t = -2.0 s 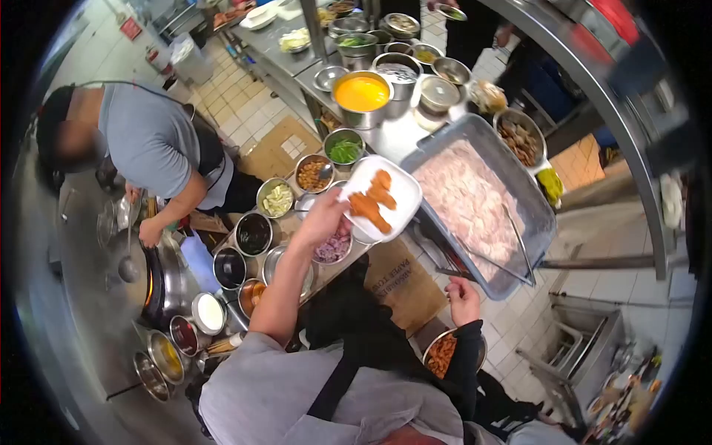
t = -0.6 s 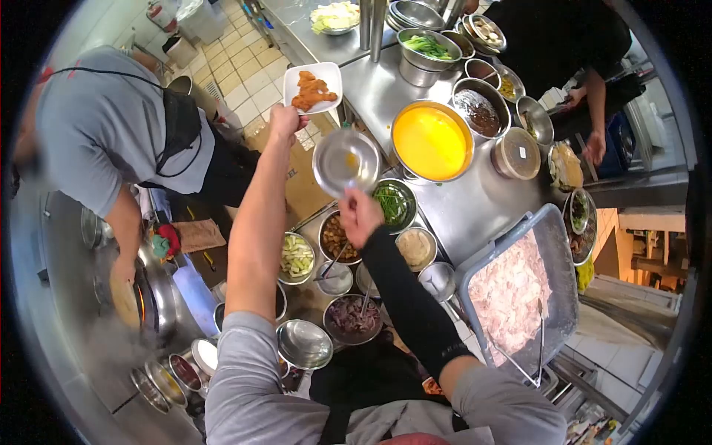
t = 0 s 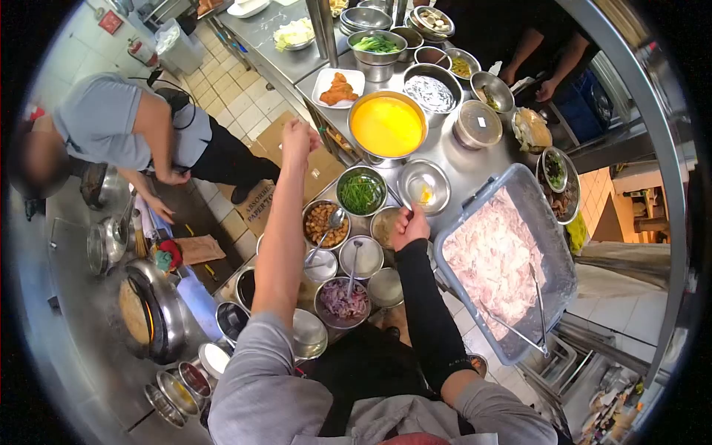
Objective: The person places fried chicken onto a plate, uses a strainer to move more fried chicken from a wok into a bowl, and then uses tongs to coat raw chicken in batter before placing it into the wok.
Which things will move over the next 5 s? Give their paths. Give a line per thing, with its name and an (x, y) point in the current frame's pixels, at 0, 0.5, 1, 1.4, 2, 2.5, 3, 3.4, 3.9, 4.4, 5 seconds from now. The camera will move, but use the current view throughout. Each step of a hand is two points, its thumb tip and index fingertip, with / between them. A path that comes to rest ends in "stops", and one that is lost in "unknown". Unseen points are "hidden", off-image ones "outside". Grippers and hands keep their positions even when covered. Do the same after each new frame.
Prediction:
small steel bowl with yellow residue: (423, 187) (521, 302) hidden hidden hidden hidden hidden hidden hidden hidden hidden
white square plate: hidden hidden outside outside outside outside (449, 434) (455, 356) (454, 352) (463, 376) (459, 353)
long fried chicken piece: hidden hidden hidden hidden hidden hidden hidden hidden hidden (462, 379) (461, 352)
left hand: (307, 125)/(304, 119) outside/(477, 423) (482, 440)/(481, 430) outside outside outside (456, 428)/(456, 426) (451, 356)/(451, 354) (451, 349)/(450, 348) (465, 369)/(464, 366) (460, 347)/(461, 344)
right hand: (415, 200)/(409, 207) (425, 353)/(417, 352) (467, 397)/(463, 392) (408, 438)/(408, 434) (369, 421)/(369, 417) (387, 414)/(388, 411) (416, 387)/(413, 383) (435, 386)/(432, 385) (460, 389)/(459, 390) (463, 394)/(456, 392) (452, 390)/(455, 391)

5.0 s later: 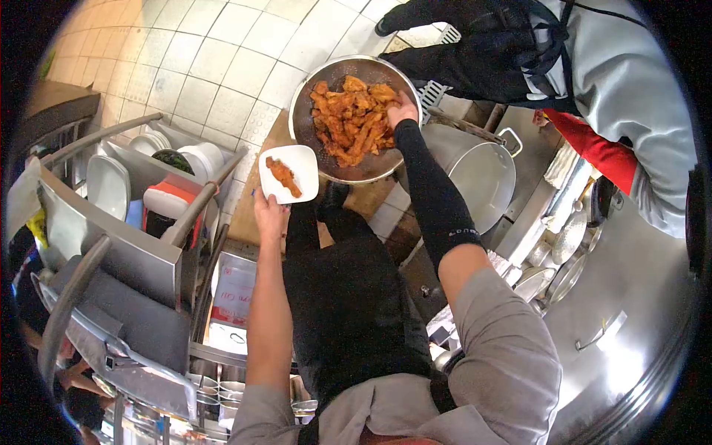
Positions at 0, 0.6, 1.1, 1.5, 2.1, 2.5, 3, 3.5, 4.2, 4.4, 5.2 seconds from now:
white square plate: (289, 174) (294, 173) (296, 170) (299, 163) (360, 119) (364, 91) (413, 51) stops
long fried chicken piece: (284, 176) (289, 175) (289, 173) (291, 165) (339, 110) (340, 80) (381, 35) stops
large mesh strainer with wooden handle: (532, 284) (532, 284) (532, 284) (532, 284) (532, 284) (532, 284) (532, 284) (532, 284) (532, 284) (532, 284) (532, 348)
small mesh skimmer with wooden handle: (538, 283) (538, 283) (538, 283) (538, 283) (538, 283) (538, 283) (538, 283) (538, 283) (538, 283) (521, 295) (477, 403)
left hand: (273, 193)/(271, 184) (278, 192)/(277, 185) (280, 190)/(278, 182) (283, 182)/(281, 173) (336, 154)/(341, 143) (339, 128)/(348, 119) (341, 114)/(341, 124) (343, 271)/(336, 263) (353, 229)/(349, 211) (382, 231)/(372, 219) (516, 389)/(517, 384)
right hand: (392, 104)/(396, 92) (399, 100)/(392, 96) (385, 92)/(383, 89) (397, 139)/(396, 135) (393, 282)/(389, 273) (386, 307)/(384, 301) (369, 338)/(369, 331) (400, 320)/(399, 314) (420, 349)/(417, 343) (477, 338)/(474, 323) (442, 435)/(445, 436)

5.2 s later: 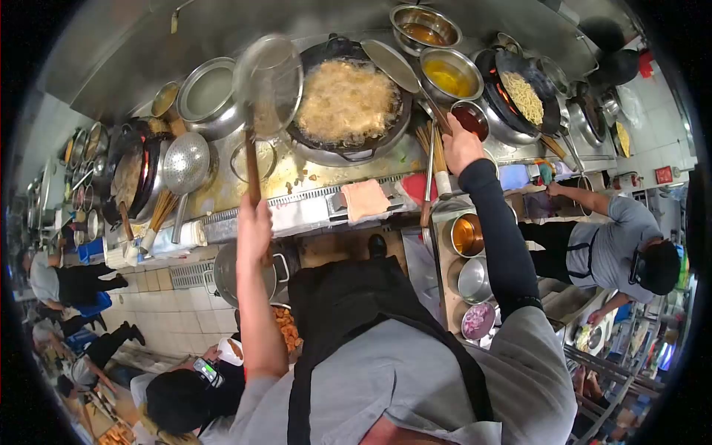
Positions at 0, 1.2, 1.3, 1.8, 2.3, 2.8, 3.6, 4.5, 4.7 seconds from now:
large mesh strainer with wooden handle: (268, 86) (299, 79) (297, 81) (305, 62) (303, 49) (282, 66) (312, 46) (290, 88) (270, 84)
small mesh skimmer with wooden handle: (390, 66) (320, 84) (317, 88) (381, 65) (364, 71) (373, 66) (377, 53) (359, 105) (372, 103)
left hand: (266, 202)/(265, 201) (341, 124)/(344, 127) (339, 125)/(342, 128) (326, 144)/(327, 145) (321, 139)/(317, 139) (303, 158)/(300, 159) (312, 146)/(297, 132) (320, 180)/(310, 174) (308, 190)/(302, 186)
right hand: (447, 136)/(453, 114) (388, 168)/(385, 136) (391, 172)/(387, 140) (420, 150)/(419, 138) (415, 142)/(408, 134) (416, 142)/(410, 133) (430, 115)/(432, 97) (416, 162)/(416, 162) (432, 167)/(428, 166)

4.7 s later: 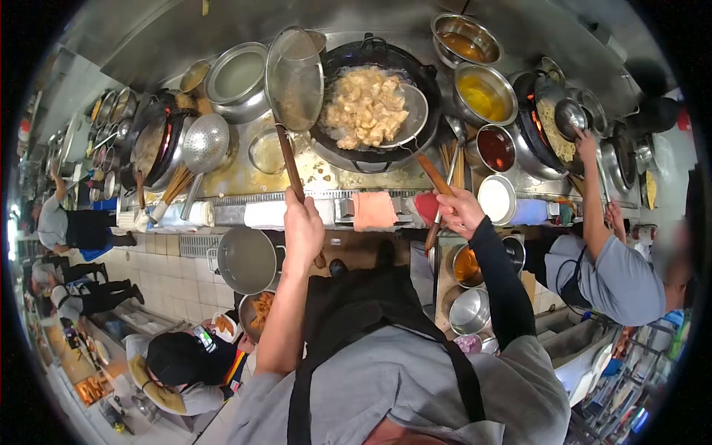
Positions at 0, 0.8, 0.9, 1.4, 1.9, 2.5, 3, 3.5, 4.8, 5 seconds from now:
large mesh strainer with wooden handle: (295, 80) (310, 99) (309, 100) (328, 73) (303, 63) (237, 108) (236, 136) (246, 140) (258, 151) (258, 151)
small mesh skimmer with wooden handle: (395, 115) (329, 86) (336, 68) (395, 95) (413, 94) (421, 90) (400, 75) (382, 70) (344, 116) (348, 90)
left hand: (309, 200)/(305, 195) (309, 168)/(311, 169) (306, 167)/(308, 168) (315, 168)/(315, 168) (296, 171)/(292, 170) (259, 202)/(259, 202) (257, 221)/(257, 222) (263, 222)/(264, 223) (270, 293)/(280, 297) (270, 293)/(281, 296)
right hand: (441, 197)/(438, 195) (369, 189)/(377, 169) (391, 184)/(398, 161) (415, 186)/(415, 183) (424, 191)/(426, 189) (433, 185)/(436, 177) (451, 204)/(462, 170) (435, 195)/(441, 163) (452, 171)/(432, 142) (438, 176)/(431, 142)

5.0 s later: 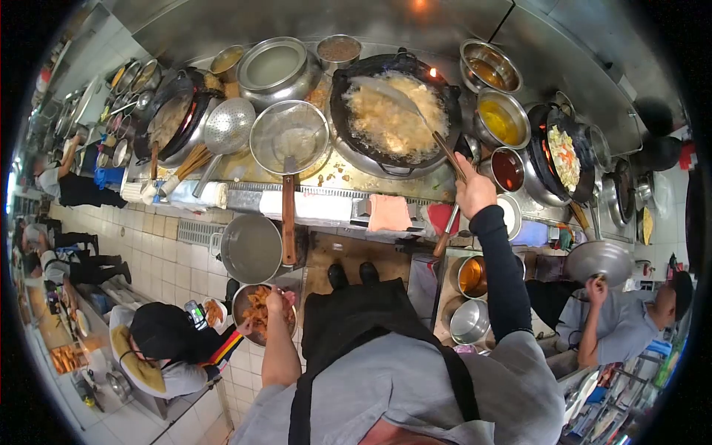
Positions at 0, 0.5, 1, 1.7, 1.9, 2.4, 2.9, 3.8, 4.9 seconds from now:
small mesh skimmer with wooden handle: (385, 95) (393, 89) (398, 107) (395, 113) (401, 123) (403, 118) (390, 78) (302, 139) (302, 139)
long steel ladle: (458, 195) (458, 195) (458, 195) (458, 195) (458, 195) (458, 195) (459, 194) (461, 194) (235, 304)
left hand: (273, 284)/(284, 289) (283, 296)/(290, 304) (289, 303)/(296, 311) (295, 295)/(293, 302) (294, 296)/(294, 302) (282, 246)/(294, 248) (267, 262)/(277, 264) (305, 351)/(308, 354) (300, 349)/(305, 348)
right hand: (462, 181)/(459, 150) (469, 146)/(455, 122) (488, 164)/(478, 137) (478, 174)/(471, 149) (485, 190)/(477, 164) (475, 200)/(472, 170) (437, 179)/(438, 150) (440, 255)/(437, 257) (288, 339)/(292, 336)

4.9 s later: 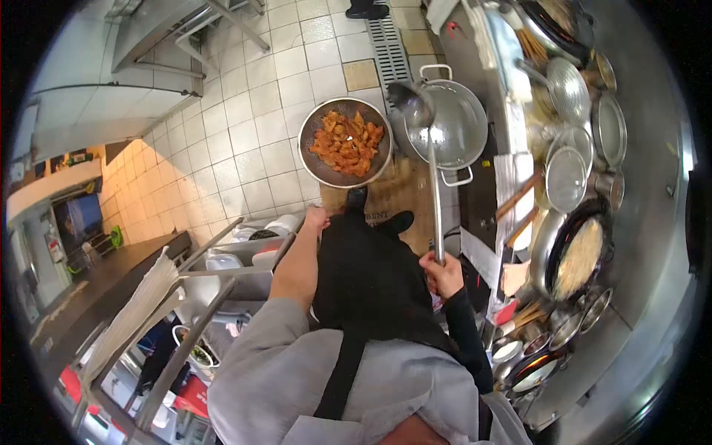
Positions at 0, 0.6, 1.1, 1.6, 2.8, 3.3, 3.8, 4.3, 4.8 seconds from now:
long steel ladle: (432, 161) (393, 163) (400, 142) (538, 151) (525, 341) (506, 392) (484, 391) (474, 390) (462, 390)
steel colander of fried chicken: (345, 142) (343, 140) (311, 139) (381, 72) (547, 294) (539, 334) (505, 353) (495, 364) (484, 383)
left hand: (326, 207)/(329, 211) (337, 174)/(337, 175) (311, 191)/(310, 190) (356, 180)/(354, 166) (536, 286)/(537, 283) (522, 326)/(525, 323) (499, 349)/(500, 346) (491, 360)/(490, 360) (484, 375)/(483, 376)
right hand: (424, 261)/(426, 262) (408, 242)/(415, 241) (419, 243)/(427, 240) (492, 280)/(497, 276) (468, 359)/(464, 361) (459, 390)/(457, 390) (435, 397)/(432, 399) (422, 398)/(419, 399) (411, 399)/(406, 401)

